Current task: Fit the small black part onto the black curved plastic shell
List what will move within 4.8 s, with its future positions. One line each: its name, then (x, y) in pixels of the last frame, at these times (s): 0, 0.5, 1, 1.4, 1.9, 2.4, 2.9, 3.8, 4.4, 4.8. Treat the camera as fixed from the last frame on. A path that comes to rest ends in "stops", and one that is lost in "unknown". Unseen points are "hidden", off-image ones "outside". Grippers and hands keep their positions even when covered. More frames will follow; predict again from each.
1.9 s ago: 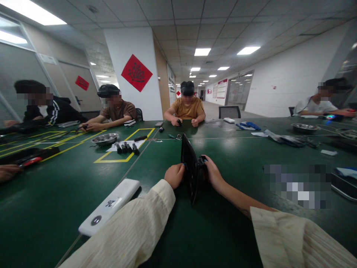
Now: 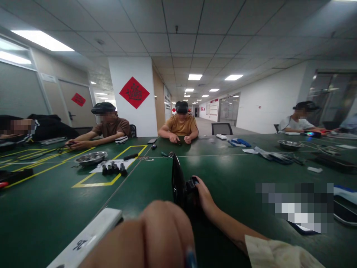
black curved plastic shell: (181, 188) (180, 194) (181, 193) (182, 193) (182, 193) (182, 193) (182, 193) (179, 196) stops

